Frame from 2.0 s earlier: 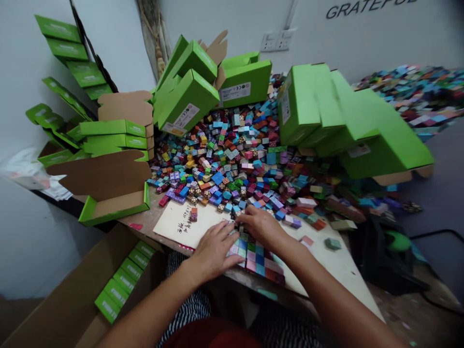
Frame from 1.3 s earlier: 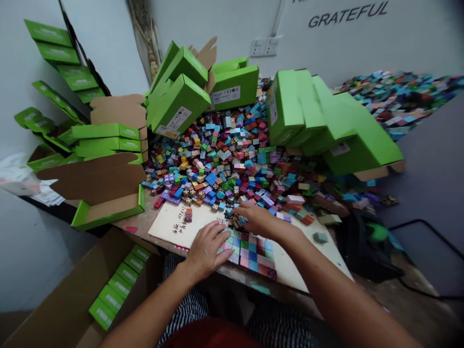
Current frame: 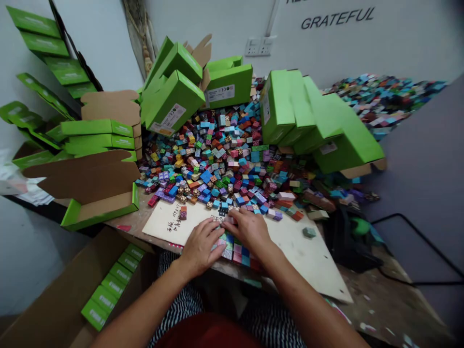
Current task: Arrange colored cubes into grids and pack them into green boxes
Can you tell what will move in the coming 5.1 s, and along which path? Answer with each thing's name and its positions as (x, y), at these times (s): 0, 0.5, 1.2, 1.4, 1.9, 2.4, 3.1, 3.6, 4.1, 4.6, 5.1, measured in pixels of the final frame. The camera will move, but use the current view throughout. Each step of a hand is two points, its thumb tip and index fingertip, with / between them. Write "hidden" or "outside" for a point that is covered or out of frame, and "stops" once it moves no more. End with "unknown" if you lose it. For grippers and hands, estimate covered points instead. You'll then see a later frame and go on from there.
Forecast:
grid of colored cubes: (232, 248) (240, 248) (235, 243) (235, 244) (234, 244) (234, 243) (230, 241) (224, 236) (226, 237) stops
left hand: (224, 245)/(226, 231) (233, 243)/(232, 224) (255, 266)/(253, 238) (265, 282)/(258, 240) (263, 279)/(256, 240) (229, 271)/(234, 223) (224, 266)/(230, 223) (254, 279)/(257, 253) (259, 280)/(259, 243) (253, 279)/(252, 236) (259, 281)/(260, 240)
right hand: (226, 221)/(230, 218) (262, 210)/(259, 204) (257, 215)/(249, 208) (257, 215)/(247, 207) (263, 237)/(253, 225) (240, 249)/(236, 226) (237, 256)/(235, 224) (245, 214)/(232, 208) (278, 226)/(265, 221) (268, 223)/(260, 214) (253, 221)/(238, 217)

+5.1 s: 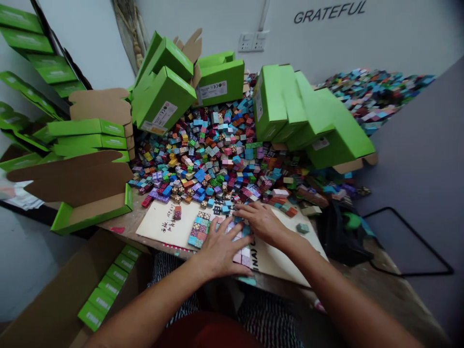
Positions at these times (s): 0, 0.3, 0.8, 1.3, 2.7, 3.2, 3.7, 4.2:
gray-green cube: (302, 228) (302, 228) (302, 228) (302, 228) (302, 228) (302, 228) (298, 229) (254, 229)
left hand: (253, 278)/(253, 238) (252, 277)/(254, 237) (251, 277)/(253, 239) (251, 278)/(252, 239) (253, 275)/(249, 233) (253, 273)/(249, 234) (254, 275)/(257, 248) (254, 273)/(258, 248)
right hand: (247, 219)/(233, 215) (246, 218)/(234, 217) (279, 214)/(267, 209) (282, 215)/(276, 201) (253, 235)/(252, 235) (257, 267)/(253, 242) (298, 232)/(290, 229) (255, 232)/(247, 226)

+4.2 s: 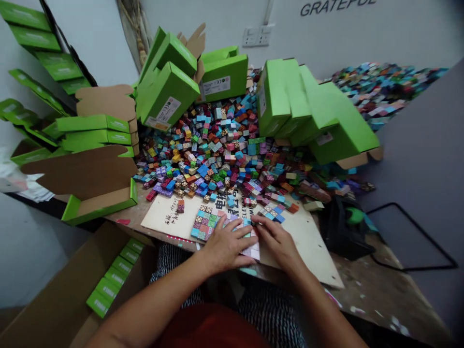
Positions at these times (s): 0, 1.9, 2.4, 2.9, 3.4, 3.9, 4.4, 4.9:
grid of colored cubes: (225, 232) hidden (210, 221) (210, 221) (210, 221) (210, 221) (204, 220) (202, 219)
green cardboard box with hinged lid: (344, 129) (343, 73) (394, 124) (347, 210) (317, 267) (290, 233) (296, 226) (296, 226)
right hand: (256, 225)/(249, 219) (345, 91)/(362, 84) (374, 195)/(434, 176) unknown

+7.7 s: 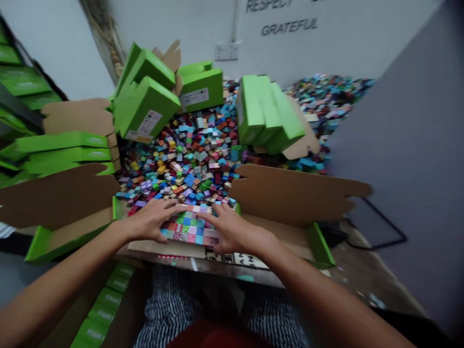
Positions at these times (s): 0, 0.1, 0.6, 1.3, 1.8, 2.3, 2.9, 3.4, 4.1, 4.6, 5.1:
grid of colored cubes: (188, 226) (198, 225) (284, 232) (273, 232) (262, 232) (267, 235) (259, 234) (261, 233) (265, 233) stops
green cardboard box with hinged lid: (283, 224) (283, 224) (283, 224) (280, 220) (277, 222) (279, 225) (270, 224) (271, 220) stops
strip of purple cubes: hidden hidden hidden hidden hidden hidden hidden hidden (158, 201) (184, 232) (189, 235)
pink and orange patterned cube piece: hidden hidden (163, 223) (163, 223) (163, 223) (163, 223) (163, 223) (163, 223) (163, 223) (159, 224) (147, 225)
left hand: (170, 241)/(191, 209) (177, 238)/(198, 206) (254, 243)/(275, 211) (243, 240)/(249, 244) (235, 240)/(240, 240) (236, 238)/(238, 240) (223, 244)/(227, 228) (181, 226)/(181, 213) (160, 212)/(152, 201) (187, 243)/(184, 224) (193, 246)/(187, 224)
right hand: (218, 250)/(199, 215) (230, 250)/(207, 212) (324, 257)/(290, 221) (293, 256)/(278, 249) (279, 233)/(275, 226) (295, 228)/(288, 224) (282, 233)/(274, 226) unknown

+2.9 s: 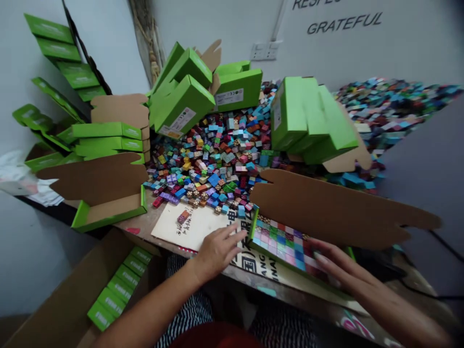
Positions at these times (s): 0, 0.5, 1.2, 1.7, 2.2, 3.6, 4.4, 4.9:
short row of mixed cubes: hidden hidden hidden (212, 217) (213, 226) stops
strip of purple cubes: hidden hidden (180, 195) (205, 230) (208, 234) (199, 237) hidden hidden
left hand: (244, 250)/(251, 234) (203, 223)/(204, 211) (180, 206)/(174, 194) (205, 241)/(205, 222) (211, 246)/(207, 223) (206, 243)/(204, 227) (206, 234)/(211, 227) (203, 228)/(205, 223)

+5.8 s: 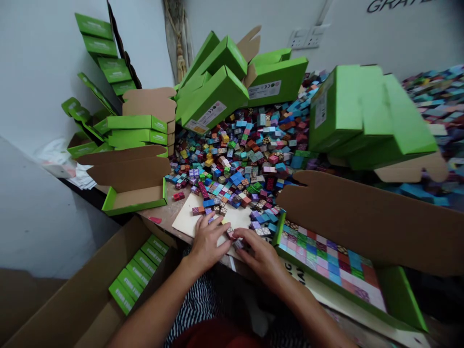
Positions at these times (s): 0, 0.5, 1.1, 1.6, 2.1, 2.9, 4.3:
green cardboard box with hinged lid: (347, 251) (347, 251) (347, 251) (354, 250) (339, 246) (336, 247) (346, 252)
short row of mixed cubes: (235, 239) (231, 234) (231, 236) (420, 298) (408, 299) (388, 293) hidden
strip of purple cubes: hidden (215, 229) (210, 221) stops
left hand: (229, 240)/(231, 225) (219, 231)/(223, 218) (197, 214)/(197, 203) (364, 301)/(372, 304) (378, 311)/(374, 309) (374, 313)/(369, 303) (378, 317)/(370, 311)
right hand: (241, 247)/(232, 238) (237, 247)/(222, 225) (234, 250)/(230, 239) (426, 311)/(410, 287) (415, 312)/(394, 291) (388, 306)/(375, 291) unknown

